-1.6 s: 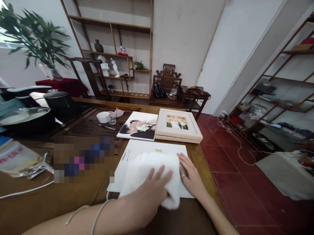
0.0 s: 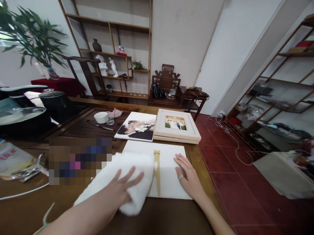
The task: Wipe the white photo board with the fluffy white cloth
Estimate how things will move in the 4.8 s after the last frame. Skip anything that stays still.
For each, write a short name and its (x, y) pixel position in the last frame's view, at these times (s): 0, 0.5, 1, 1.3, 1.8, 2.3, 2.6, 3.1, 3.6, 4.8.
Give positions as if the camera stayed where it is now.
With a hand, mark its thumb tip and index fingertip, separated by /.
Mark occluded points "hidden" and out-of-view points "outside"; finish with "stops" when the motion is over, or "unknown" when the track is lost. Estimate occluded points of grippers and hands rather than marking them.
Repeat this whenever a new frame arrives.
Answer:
fluffy white cloth: (120, 180) (133, 145) (133, 147) (133, 149) (143, 186) (151, 150) (153, 191) (161, 174) (160, 166) (152, 151)
left hand: (117, 206)/(130, 204) (124, 159)/(136, 162) unknown

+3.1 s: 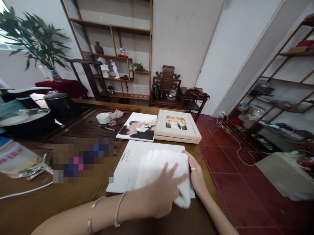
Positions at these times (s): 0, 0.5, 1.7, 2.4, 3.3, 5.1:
fluffy white cloth: (162, 173) (161, 165) (153, 151) (154, 153) (141, 150) hidden
left hand: (172, 204)/(177, 199) (152, 170)/(159, 177) (158, 170)/(167, 165) (157, 171)/(168, 167) (139, 167)/(152, 164) unknown
right hand: (191, 158)/(184, 152) (179, 166)/(174, 158) stops

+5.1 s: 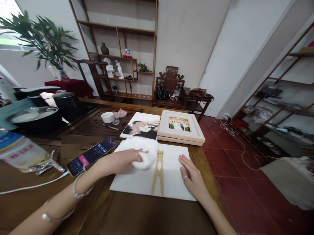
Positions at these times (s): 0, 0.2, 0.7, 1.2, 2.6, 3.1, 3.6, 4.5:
fluffy white cloth: hidden (141, 147) (142, 188) (147, 154) hidden (166, 153) (152, 187) (154, 162)

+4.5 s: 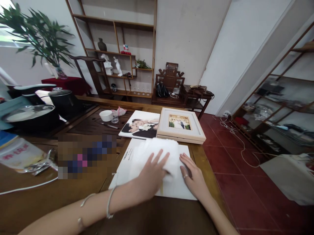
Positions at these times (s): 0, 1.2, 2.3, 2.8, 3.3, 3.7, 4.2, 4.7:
fluffy white cloth: (154, 161) (121, 172) (138, 153) (129, 149) (122, 137) (118, 130) (112, 121) (131, 165)
left hand: (160, 180)/(165, 176) (129, 181)/(131, 185) (147, 168)/(151, 164) (125, 123)/(126, 110) unknown

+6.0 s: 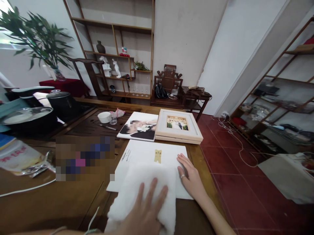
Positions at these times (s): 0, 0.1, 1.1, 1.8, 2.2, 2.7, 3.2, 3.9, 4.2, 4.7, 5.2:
fluffy white cloth: (143, 197) (149, 176) (159, 157) (153, 155) (166, 153) (151, 177) (143, 178) (125, 183) (129, 166) (121, 185) (128, 161)
left hand: (161, 222)/(157, 220) (164, 203)/(164, 197) (175, 175)/(175, 170) (169, 170)/(172, 168) (166, 167)/(175, 170) (152, 198)/(165, 200) (141, 205)/(152, 207) (121, 212)/(130, 215) (120, 185)/(128, 194) (114, 214)/(123, 222) (132, 178)/(140, 173)
right hand: (180, 167)/(175, 158) (180, 167)/(175, 158) (185, 161)/(181, 153) (180, 167)/(174, 162) (181, 170)/(174, 165) (180, 168)/(175, 162) stops

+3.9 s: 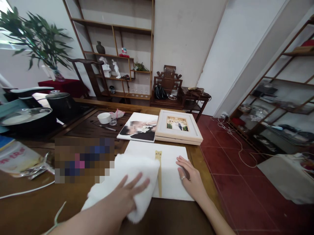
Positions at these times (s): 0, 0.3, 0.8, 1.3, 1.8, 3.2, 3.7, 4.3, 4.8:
fluffy white cloth: (125, 184) (129, 167) (121, 187) (128, 162) (132, 158) (129, 173) (135, 150) (147, 154) (158, 195)
left hand: (121, 214)/(130, 216) (120, 186)/(128, 195) (114, 216)/(123, 224) (132, 179)/(140, 175) (137, 175)/(144, 177) (136, 196)/(142, 197) (148, 166)/(149, 164) (161, 172)/(163, 167) (175, 226)/(173, 215)

